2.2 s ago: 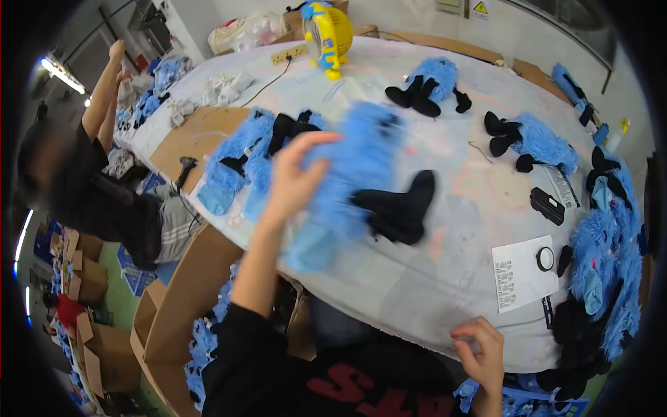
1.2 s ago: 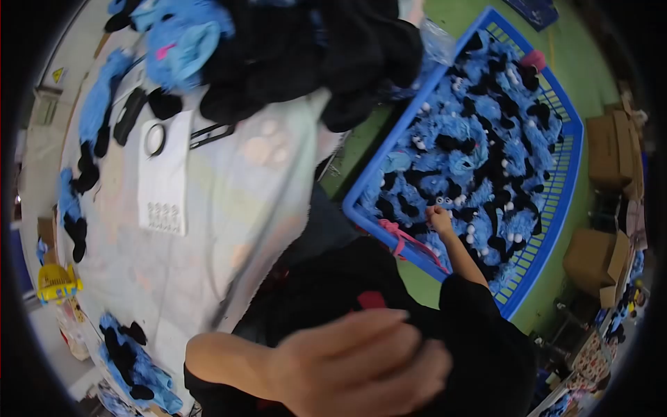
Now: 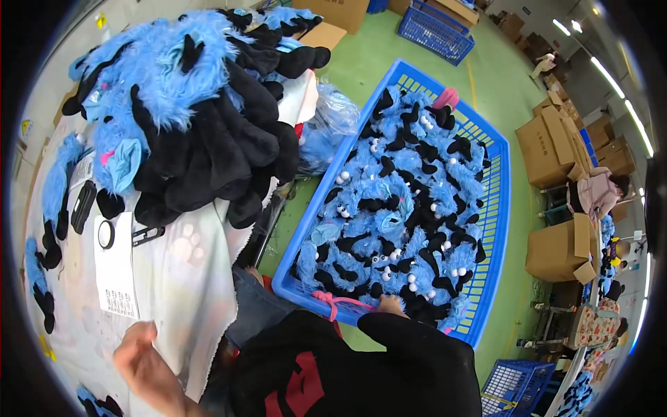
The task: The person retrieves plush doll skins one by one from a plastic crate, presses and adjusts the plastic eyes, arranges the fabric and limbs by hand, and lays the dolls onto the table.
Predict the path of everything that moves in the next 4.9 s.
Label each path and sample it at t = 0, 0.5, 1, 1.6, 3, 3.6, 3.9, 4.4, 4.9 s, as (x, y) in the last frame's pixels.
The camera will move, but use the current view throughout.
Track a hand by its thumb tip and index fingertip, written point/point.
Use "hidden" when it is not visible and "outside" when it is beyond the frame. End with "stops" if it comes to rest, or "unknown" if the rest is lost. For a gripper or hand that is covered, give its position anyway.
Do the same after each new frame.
blue furry doll skin with black limbs: hidden hidden (247, 397) (127, 411) (101, 373) (106, 374) (105, 371) (109, 369) (109, 367)

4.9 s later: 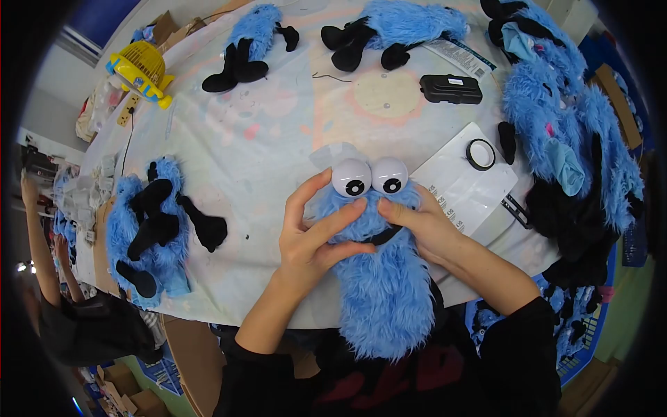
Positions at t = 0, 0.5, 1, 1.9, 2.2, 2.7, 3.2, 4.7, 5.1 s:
blue furry doll skin with black limbs: (380, 267) (382, 267) (381, 267) (379, 268) (378, 272) (364, 265) (252, 237) (382, 200) (354, 203)
left hand: (374, 249)/(361, 202) (374, 246)/(362, 202) (378, 247)/(355, 190) (331, 217)/(337, 221) (332, 220)/(338, 223) (301, 209)/(311, 209) (175, 201)/(183, 185) (303, 294)/(312, 295) (338, 309)/(343, 302)
right hand: (376, 205)/(368, 181) (382, 196)/(367, 186) (372, 190)/(367, 164) (372, 182)/(390, 148) (359, 209)/(370, 204) (358, 204)/(363, 187) (376, 269)/(359, 260) (392, 182)/(381, 164) (370, 188)/(362, 177)

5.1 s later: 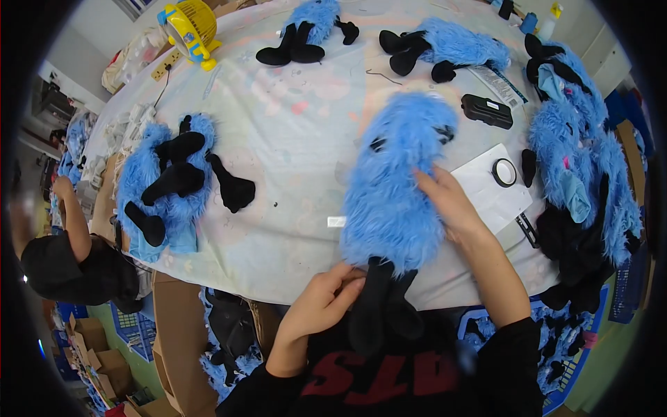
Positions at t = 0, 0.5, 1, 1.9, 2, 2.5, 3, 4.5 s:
blue furry doll skin with black limbs: (396, 188) (370, 166) (364, 178) (365, 179) (363, 181) (359, 200) (355, 194) (376, 181)
left hand: (359, 288)/(365, 282) (363, 259)/(350, 234) (345, 259)/(343, 236) (365, 219)/(359, 188) (366, 230)/(362, 205) (373, 240)/(365, 214) (317, 279)/(299, 272) (368, 267)/(352, 238)
right hand: (413, 177)/(404, 168) (398, 253)/(380, 227) (387, 220)/(386, 205) (387, 239)/(387, 231) (396, 223)/(397, 214) (392, 207)/(384, 186) (384, 185)/(403, 175) (419, 188)/(406, 172)

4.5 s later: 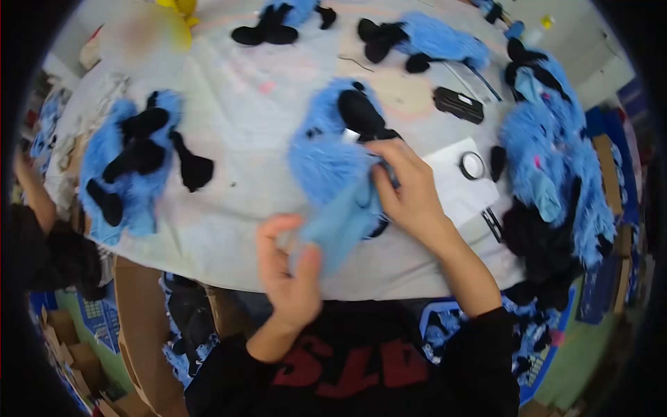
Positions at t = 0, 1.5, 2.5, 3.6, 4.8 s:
blue furry doll skin with black limbs: (336, 162) (329, 161) (283, 171) (336, 169) (320, 188)
left hand: (324, 251)/(308, 219) (283, 224)/(281, 206) (323, 211)/(316, 204) (449, 289)/(464, 276) (321, 267)/(305, 246)
right hand: (381, 172)/(369, 154) (369, 156)/(355, 161) (362, 173)/(354, 174) (417, 217)/(417, 190) (353, 256)/(356, 238)

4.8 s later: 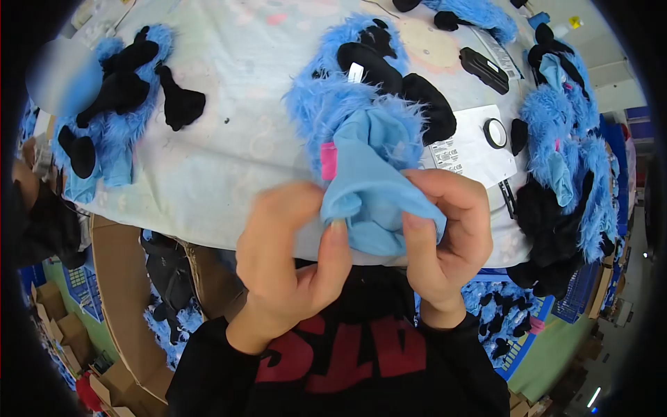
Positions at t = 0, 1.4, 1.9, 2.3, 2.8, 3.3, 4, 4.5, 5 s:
blue furry doll skin with black limbs: (354, 117) (353, 102) (266, 95) (121, 97) (125, 93) stops
blue furry doll skin with black limbs: hidden hidden hidden hidden hidden (377, 340) (462, 340) (387, 257) (387, 184)
left hand: (346, 224)/(330, 193) (316, 239)/(286, 132) (227, 82)/(241, 39) (122, 97)/(122, 83) (410, 113)/(422, 85) (463, 190)/(472, 170) (448, 341)/(467, 321) (408, 173)/(399, 112) (384, 99)/(367, 85)
right hand: (392, 210)/(404, 186) (388, 237)/(396, 196) (373, 279)/(369, 245) (467, 310)/(461, 303) (398, 315)/(398, 315) (383, 314)/(380, 317) (468, 338)/(484, 306) (477, 191)/(484, 121) (420, 113)/(410, 105)

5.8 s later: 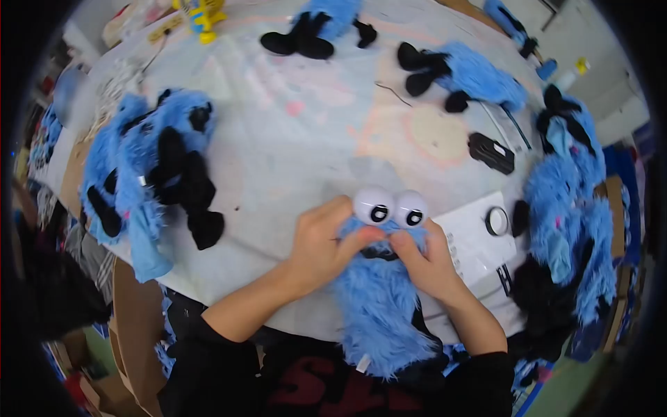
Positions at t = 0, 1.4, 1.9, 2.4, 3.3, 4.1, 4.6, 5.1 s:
blue furry doll skin with black limbs: (379, 287) (374, 302) (382, 294) (410, 296) (408, 300) (398, 298) (407, 301) (401, 303)
left hand: (380, 234)/(368, 219) (378, 264)/(361, 241) (387, 276)/(389, 261) (404, 266)/(414, 225) (413, 280)/(411, 216) (384, 274)/(379, 283) (378, 274)/(383, 286) (357, 261)/(363, 256)
right hand: (392, 235)/(390, 221) (383, 263)/(392, 220) (416, 244)/(426, 205) (434, 230)/(434, 199) (440, 249)/(434, 201) (409, 252)/(437, 196) (415, 252)/(443, 204) (412, 249)/(437, 206)

